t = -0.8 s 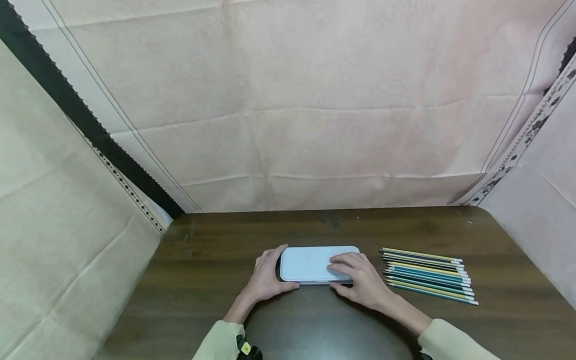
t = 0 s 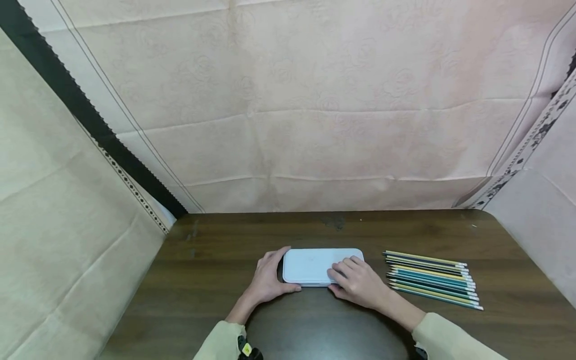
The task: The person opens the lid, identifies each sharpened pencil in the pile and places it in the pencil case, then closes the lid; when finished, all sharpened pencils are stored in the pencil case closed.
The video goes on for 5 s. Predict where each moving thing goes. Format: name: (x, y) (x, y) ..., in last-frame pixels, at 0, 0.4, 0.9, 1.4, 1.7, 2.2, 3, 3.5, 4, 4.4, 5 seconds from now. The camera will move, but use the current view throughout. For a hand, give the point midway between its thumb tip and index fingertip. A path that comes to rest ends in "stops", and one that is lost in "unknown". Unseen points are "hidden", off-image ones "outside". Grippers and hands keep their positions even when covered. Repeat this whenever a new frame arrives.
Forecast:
light blue pencil case: (323, 267) (323, 266) (323, 266) (324, 265) (325, 260) (324, 255) stops
right hand: (326, 278) (326, 279) (326, 272) (348, 248) (355, 236) (360, 225) (360, 230) (423, 278) (458, 307) (452, 307) (448, 307)

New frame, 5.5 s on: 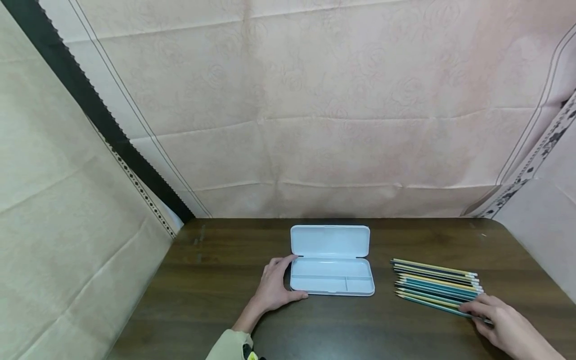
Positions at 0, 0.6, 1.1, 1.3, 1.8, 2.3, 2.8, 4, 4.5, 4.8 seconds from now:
teal pencil: (445, 310) (445, 309) (426, 296) (412, 287) (384, 276) (357, 271) (338, 271) (331, 275) stops
right hand: (464, 316) (463, 314) (442, 301) (424, 290) (398, 280) (373, 273) (353, 271) (349, 272) (397, 275) (430, 295)

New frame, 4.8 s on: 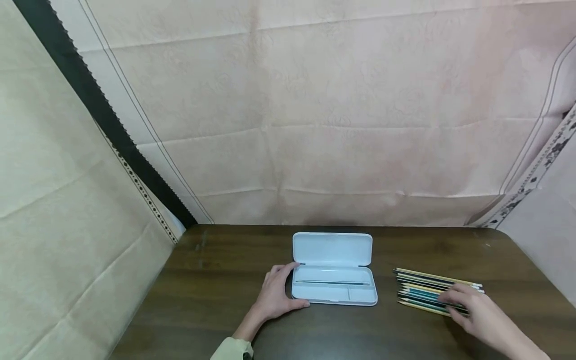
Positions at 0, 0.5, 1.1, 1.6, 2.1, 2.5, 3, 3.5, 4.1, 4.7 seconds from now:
yellow pencil: (441, 313) (441, 313) (445, 312) (447, 313) (446, 314) (445, 313) (429, 303) (408, 293) (379, 282) (354, 279)
right hand: (435, 305) (476, 330) (474, 330) (472, 329) (469, 326) (466, 324) (450, 310) (418, 295) (394, 285) (372, 283)

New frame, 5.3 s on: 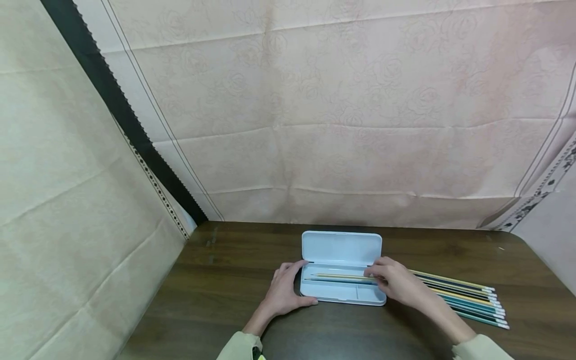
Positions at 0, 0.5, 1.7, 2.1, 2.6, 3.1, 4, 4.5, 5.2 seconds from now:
right hand: (368, 280) (362, 279) (359, 280) (397, 280) (469, 318) (486, 329) (486, 328) (482, 326) (475, 319)

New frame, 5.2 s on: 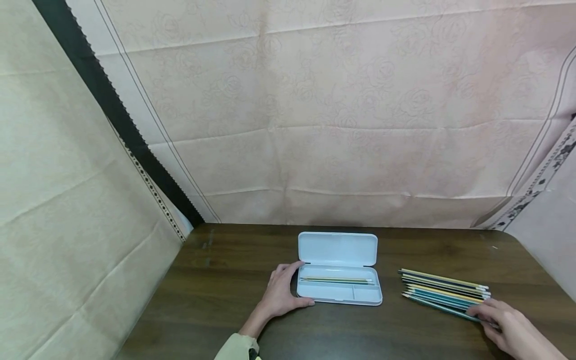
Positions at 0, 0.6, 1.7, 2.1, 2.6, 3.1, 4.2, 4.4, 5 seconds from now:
teal pencil: (449, 310) (428, 298) (378, 281) (366, 279) (350, 277) (340, 280) stops
right hand: (469, 317) (444, 302) (391, 285) (379, 282) (366, 280) (358, 280) (410, 286) (436, 296) (472, 309)

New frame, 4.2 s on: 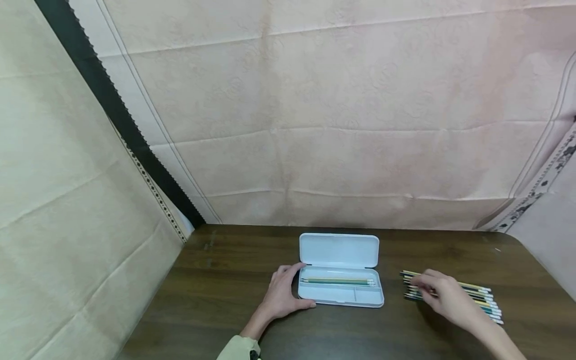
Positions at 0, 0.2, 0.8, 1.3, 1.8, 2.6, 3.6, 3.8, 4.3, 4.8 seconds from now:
teal pencil: hidden hidden (451, 305) (451, 305) (452, 305) (450, 306) (441, 300) (432, 296) (406, 286) (374, 278)
right hand: (411, 288) (438, 298) (474, 312) (483, 316) (480, 314) (476, 315) (463, 308) (453, 303) (421, 288) (389, 281)

